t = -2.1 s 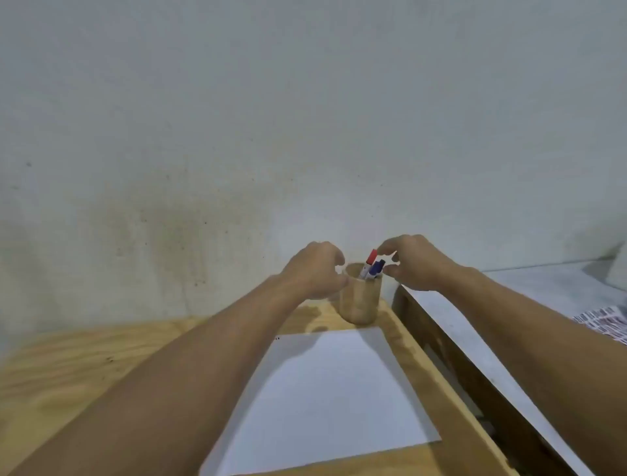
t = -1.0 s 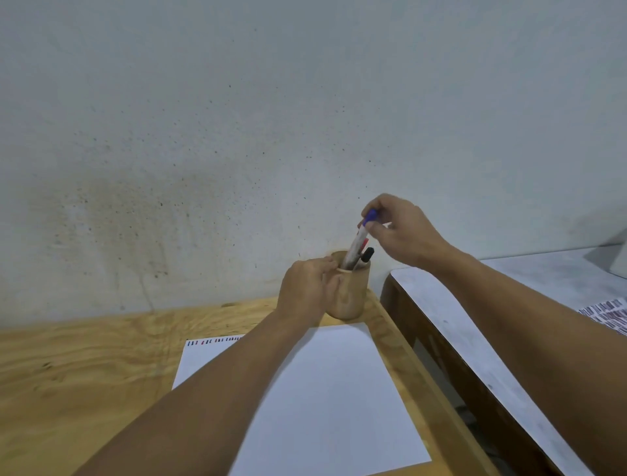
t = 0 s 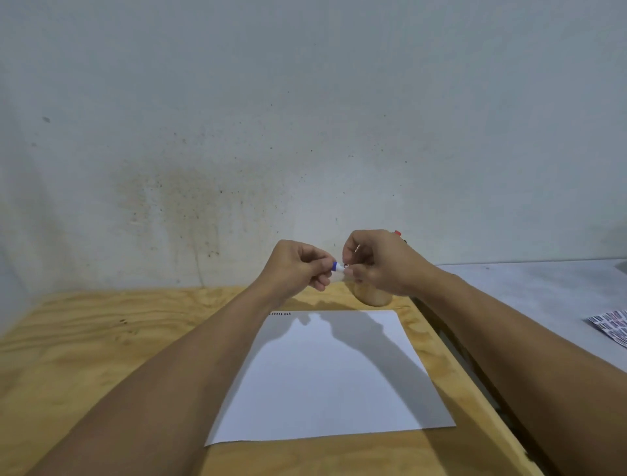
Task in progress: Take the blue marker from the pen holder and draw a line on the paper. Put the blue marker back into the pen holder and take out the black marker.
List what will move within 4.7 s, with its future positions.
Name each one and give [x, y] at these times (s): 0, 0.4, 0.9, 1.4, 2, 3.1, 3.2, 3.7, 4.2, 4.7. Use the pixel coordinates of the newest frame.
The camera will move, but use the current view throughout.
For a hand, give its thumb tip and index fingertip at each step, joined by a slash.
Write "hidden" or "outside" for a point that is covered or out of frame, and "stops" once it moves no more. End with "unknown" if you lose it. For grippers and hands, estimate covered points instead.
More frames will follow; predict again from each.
blue marker: [351, 272] [365, 294] [348, 274] [327, 288] [329, 292] [342, 268] [346, 267] [362, 262] [403, 216] [392, 237]
blue marker cap: [332, 266] [268, 283] [258, 302] [259, 312] [260, 315] [290, 284] [295, 284] [320, 281] [367, 243] [407, 211]
left hand: [330, 264]/[331, 267] [262, 279]/[266, 283] [257, 304]/[264, 303] [260, 316]/[264, 307] [261, 314]/[263, 306] [285, 289]/[289, 282] [291, 289]/[296, 282] [317, 284]/[320, 280] [358, 287]/[353, 270] [364, 276]/[372, 258]
right hand: [344, 269]/[349, 264] [354, 272]/[340, 279] [320, 276]/[314, 271] [301, 306]/[305, 300] [304, 306]/[309, 307] [317, 274]/[319, 276] [320, 273]/[323, 273] [332, 270]/[338, 273] [411, 226]/[406, 234] [390, 221]/[401, 208]

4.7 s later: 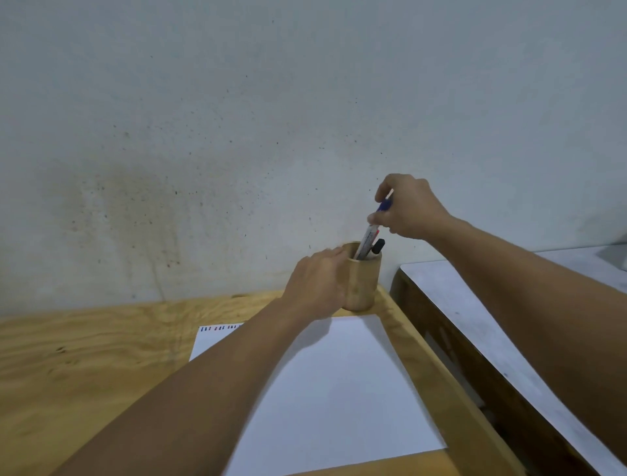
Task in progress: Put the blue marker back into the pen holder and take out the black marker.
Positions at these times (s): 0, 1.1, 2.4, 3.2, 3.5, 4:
blue marker: [370, 235] [347, 245] stops
black marker: [374, 251] [359, 253] [321, 238] [297, 265] [312, 275] [310, 284]
blue marker cap: [385, 205] [347, 232] stops
black marker cap: [378, 245] [359, 250] [291, 228] [204, 316] [207, 314] [216, 311]
left hand: [342, 280]/[349, 259] [338, 284]/[348, 251] [288, 234]/[294, 226] [201, 313]/[206, 312] [208, 311]/[211, 302] [209, 310]/[217, 301]
right hand: [366, 217]/[378, 203] [369, 259]/[362, 250] [319, 231]/[312, 243] [279, 286]/[278, 263] [294, 272]/[289, 282] [293, 281]/[289, 301]

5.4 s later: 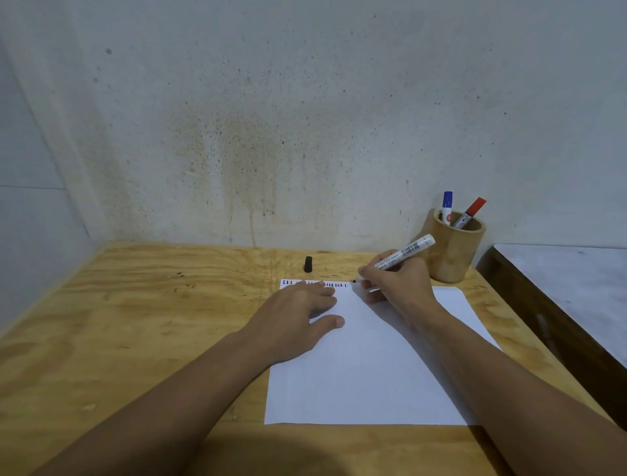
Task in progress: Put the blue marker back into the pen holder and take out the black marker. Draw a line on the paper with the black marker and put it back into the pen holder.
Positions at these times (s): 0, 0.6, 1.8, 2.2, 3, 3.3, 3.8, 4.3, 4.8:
black marker: [395, 259] [390, 264] [405, 257] [423, 234] [488, 226] [526, 166] [495, 210] [480, 220] [480, 220]
black marker cap: [308, 264] [308, 264] [309, 259] [356, 243] [432, 236] hidden hidden hidden [490, 209]
red marker cap: [475, 206] [475, 206] [475, 206] [475, 206] [475, 206] [475, 206] [475, 206] [473, 204] [476, 187]
left hand: [341, 312]/[319, 319] [342, 316]/[340, 298] [319, 265]/[314, 257] [349, 246]/[356, 241] [430, 240]/[429, 235] [452, 236]/[449, 225] [443, 250]/[460, 235] [439, 255]/[454, 220] [433, 252]/[454, 218]
right hand: [360, 270]/[366, 270] [356, 273]/[362, 276] [378, 257]/[379, 257] [396, 232]/[402, 233] [454, 222]/[445, 232] [535, 173]/[515, 192] [496, 198]/[503, 188] [469, 208]/[479, 212] [462, 190]/[469, 189]

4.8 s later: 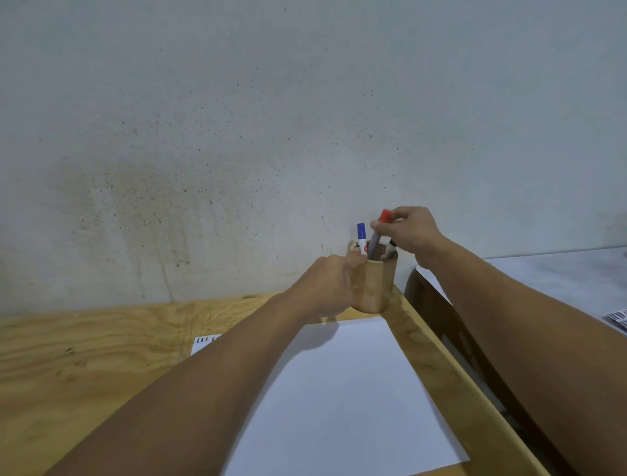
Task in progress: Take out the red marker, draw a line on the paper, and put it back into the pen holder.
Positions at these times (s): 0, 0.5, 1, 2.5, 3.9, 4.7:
red permanent marker: [375, 240] [386, 202] [307, 289] [325, 285] [305, 303] [321, 295]
red marker cap: [384, 217] [355, 169] [266, 284] [246, 314] stops
left hand: [349, 287]/[366, 250] [317, 240]/[317, 217] [268, 290]/[275, 286] [241, 316]/[245, 319] [259, 366]/[257, 353] [247, 329]/[242, 319]
right hand: [371, 221]/[380, 219] [357, 177]/[353, 169] [283, 288]/[296, 276] [295, 294]/[296, 306] [278, 318]/[282, 321] [290, 303]/[298, 301]

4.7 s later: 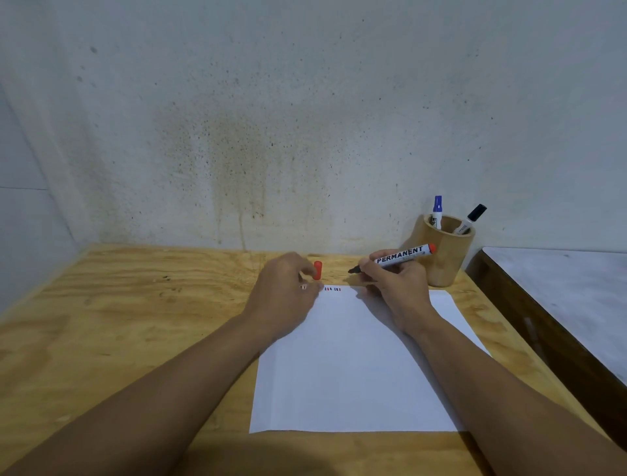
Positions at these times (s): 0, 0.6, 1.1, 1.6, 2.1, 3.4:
red permanent marker: [394, 259] [412, 236] [423, 233] [442, 229] [497, 181] [448, 220]
red marker cap: [317, 270] [345, 250] [371, 244] [394, 239] hidden [451, 203]
left hand: [322, 280]/[316, 271] [342, 253]/[343, 249] [368, 247]/[370, 246] [392, 238]/[391, 236] [430, 248]/[430, 225] [424, 261]/[440, 231]
right hand: [362, 263]/[369, 263] [388, 237]/[394, 237] [396, 234]/[398, 236] [414, 224]/[412, 236] [515, 176]/[514, 197] [445, 187]/[455, 191]

